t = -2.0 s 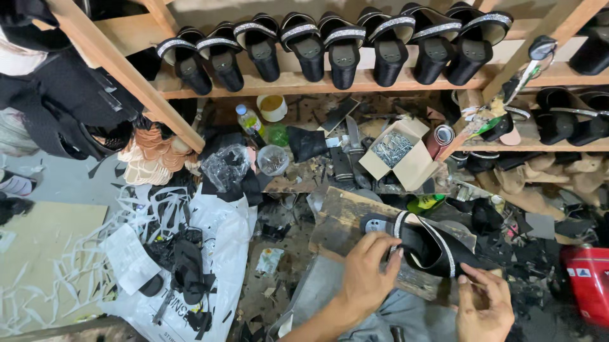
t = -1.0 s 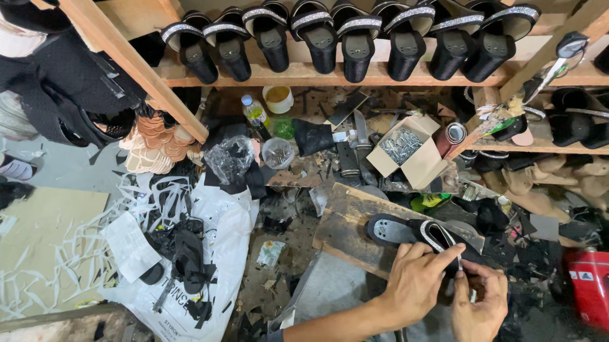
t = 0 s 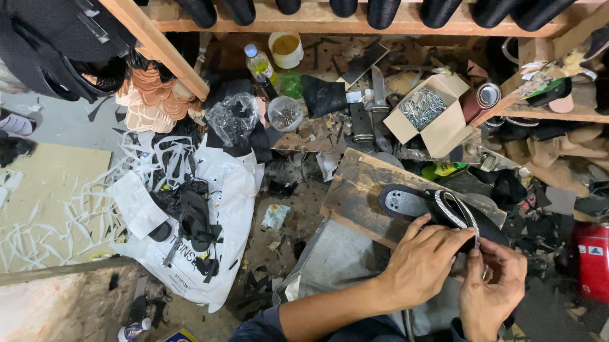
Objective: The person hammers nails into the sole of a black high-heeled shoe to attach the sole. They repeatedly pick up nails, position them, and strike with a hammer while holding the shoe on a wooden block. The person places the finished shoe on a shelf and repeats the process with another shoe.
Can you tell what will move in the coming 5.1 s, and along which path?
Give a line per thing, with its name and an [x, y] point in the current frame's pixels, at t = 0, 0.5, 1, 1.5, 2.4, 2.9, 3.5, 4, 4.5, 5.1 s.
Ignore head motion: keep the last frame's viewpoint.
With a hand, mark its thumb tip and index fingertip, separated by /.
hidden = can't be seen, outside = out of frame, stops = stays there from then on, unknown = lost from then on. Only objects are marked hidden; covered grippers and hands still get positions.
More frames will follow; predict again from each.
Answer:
black high-heeled shoe with rhinestone strap: [442, 211] [440, 208] [461, 217] [473, 223] [472, 225] [474, 220] [466, 224] stops
cobbler's hammer with black handle: [407, 326] [407, 326] [407, 326] [407, 326] [407, 326] [407, 326] [457, 337] [417, 315] [496, 317] [499, 262]
small steel nail: hidden hidden hidden hidden hidden hidden hidden hidden [430, 122] [428, 207]
left hand: [452, 261]/[470, 231] [435, 249]/[457, 217] [446, 234]/[457, 201] [460, 226]/[465, 196] [439, 240]/[462, 180] [430, 229]/[439, 179] [425, 131]/[432, 123] [438, 99]/[431, 97] [423, 131]/[425, 124] [423, 209]/[425, 200]
right hand: [475, 250]/[482, 244] [457, 225]/[473, 211] [482, 227]/[495, 216] [481, 223]/[495, 204] [481, 221]/[491, 203] [496, 233]/[522, 209] [483, 339]/[477, 316] outside/[458, 331] [458, 338]/[469, 330] [467, 282]/[469, 282]

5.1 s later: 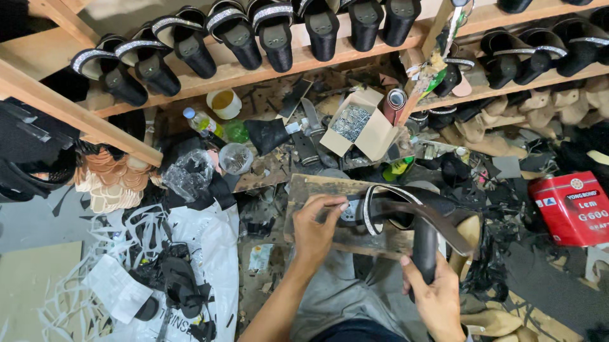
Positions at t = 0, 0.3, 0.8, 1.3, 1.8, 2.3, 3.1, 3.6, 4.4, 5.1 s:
black high-heeled shoe with rhinestone strap: [388, 207] [388, 207] [388, 207] [398, 204] [400, 202] [389, 205] [360, 145] [385, 208] [390, 206] [380, 213]
cobbler's hammer with black handle: [425, 233] [405, 255] [396, 235] [378, 241] [392, 239] [435, 220] [542, 272] [444, 241] [368, 232] [414, 235]
left hand: [342, 206]/[341, 197] [343, 206]/[342, 200] [340, 210]/[338, 201] [338, 217]/[327, 192] [339, 214]/[328, 192] [359, 223]/[323, 173] [322, 167]/[338, 156] [360, 230]/[342, 192] [354, 232]/[321, 180] [354, 233]/[313, 180]
right hand: [404, 258]/[408, 258] [391, 283]/[397, 264] [384, 260]/[397, 247] [371, 259]/[376, 248] [381, 254]/[384, 235] [419, 238]/[415, 239] [498, 290]/[486, 277] [419, 260]/[422, 254] [370, 255]/[376, 247] [397, 252]/[400, 243]

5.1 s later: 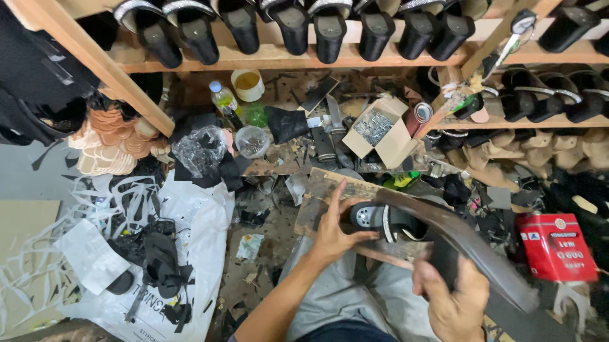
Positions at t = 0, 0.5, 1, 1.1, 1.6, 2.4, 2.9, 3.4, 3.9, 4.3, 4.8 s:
black high-heeled shoe with rhinestone strap: [398, 221] [411, 219] [412, 218] [416, 218] [413, 222] [523, 196] [441, 213] [427, 137] [423, 142] [435, 129] [426, 136]
cobbler's hammer with black handle: [452, 247] [543, 319] [441, 270] [399, 237] [475, 252] [529, 315] [528, 309] [506, 305] [509, 305] [462, 308] [396, 313]
left hand: [377, 237]/[344, 178] [378, 238]/[348, 180] [378, 240]/[346, 181] [377, 237]/[346, 180] [388, 239]/[358, 177] [522, 221]/[506, 170] [406, 227]/[401, 203] [388, 172]/[425, 172] [385, 179]/[413, 175] [377, 178]/[416, 171] [398, 186]/[436, 184]
right hand: [425, 262]/[427, 254] [463, 316]/[461, 287] [428, 303]/[421, 282] [393, 256]/[392, 253] [442, 268]/[435, 269] [489, 317]/[475, 319] [490, 311]/[475, 312] [474, 311]/[463, 312] [477, 310]/[465, 310] [462, 312]/[456, 311] [457, 292]/[470, 281]

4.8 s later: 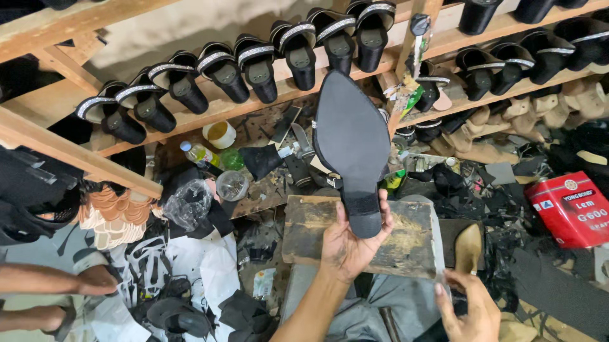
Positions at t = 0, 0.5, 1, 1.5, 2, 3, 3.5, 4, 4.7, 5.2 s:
black high-heeled shoe with rhinestone strap: [351, 149] [393, 171] [398, 165] [363, 166] [377, 166] [399, 222] [399, 222] [399, 222] [395, 217] [400, 221]
cobbler's hammer with black handle: [392, 325] [392, 325] [392, 325] [392, 325] [392, 325] [392, 325] [443, 328] [445, 296] [394, 328] [394, 328]
small steel nail: hidden hidden hidden hidden hidden hidden [338, 147] [327, 224] [338, 224] [346, 223]
left hand: [338, 202]/[373, 191] [363, 214]/[402, 211] [364, 216]/[393, 205] [337, 209]/[393, 209] [354, 217]/[395, 207] [350, 137]/[352, 134] [340, 151]/[342, 138] [327, 227]/[326, 219] [373, 237]/[374, 231] [341, 227]/[340, 223]
right hand: [438, 290]/[448, 275] [371, 251]/[402, 228] [374, 243]/[407, 226] [358, 257]/[421, 231] [377, 264]/[435, 238] [455, 320]/[435, 306] [469, 340]/[452, 315] [450, 313]/[441, 299] [410, 236]/[411, 225] [378, 238]/[379, 216]

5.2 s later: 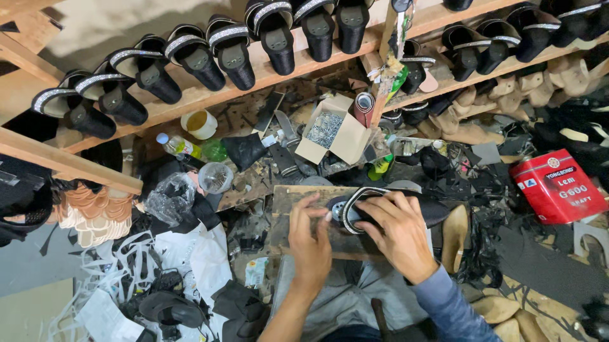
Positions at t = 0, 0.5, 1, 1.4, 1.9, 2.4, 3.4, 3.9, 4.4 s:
black high-heeled shoe with rhinestone strap: [383, 209] [373, 201] [365, 199] [376, 205] [377, 192] [378, 187] [371, 183] [371, 185] [379, 211]
small steel nail: [328, 215] [312, 212] [312, 208] [308, 214] [304, 223] [304, 223] [304, 223] [304, 223] hidden
left hand: [323, 218]/[321, 215] [310, 212]/[311, 211] [312, 209]/[310, 208] [306, 230]/[310, 210] [362, 249]/[366, 215] [360, 240]/[363, 224] [358, 253]/[355, 241] [354, 240]/[346, 213] [335, 231]/[327, 181]
right hand: [360, 228]/[361, 206] [343, 224]/[336, 195] [343, 224]/[331, 199] [342, 244]/[351, 222] [376, 251]/[372, 232] [379, 247]/[382, 229] [375, 244]/[380, 242] [371, 242]/[372, 230] [383, 260]/[378, 249]

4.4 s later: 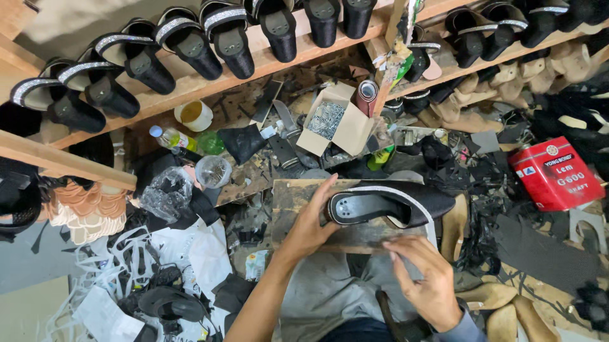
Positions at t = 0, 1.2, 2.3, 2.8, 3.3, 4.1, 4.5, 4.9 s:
black high-heeled shoe with rhinestone strap: [388, 205] [397, 202] [400, 200] [397, 201] [393, 201] [391, 200] [382, 199] [396, 199]
cobbler's hammer with black handle: [395, 321] [445, 241] [416, 245] [394, 237] outside [491, 253] [425, 226] [394, 233]
small steel nail: hidden [345, 208] [358, 207] hidden hidden hidden hidden hidden
left hand: [344, 227]/[335, 176] [342, 213]/[343, 202] [355, 218]/[356, 199] [352, 220]/[352, 192] [356, 227]/[317, 179] [358, 228]/[321, 180] [357, 227]/[319, 181] [363, 225]/[321, 178]
right hand: [395, 257]/[391, 246] [424, 265]/[433, 259] [405, 265]/[412, 245] [390, 265]/[400, 258] outside/[515, 316] [450, 251]/[448, 251] [411, 255]/[416, 245] [384, 260]/[390, 246]

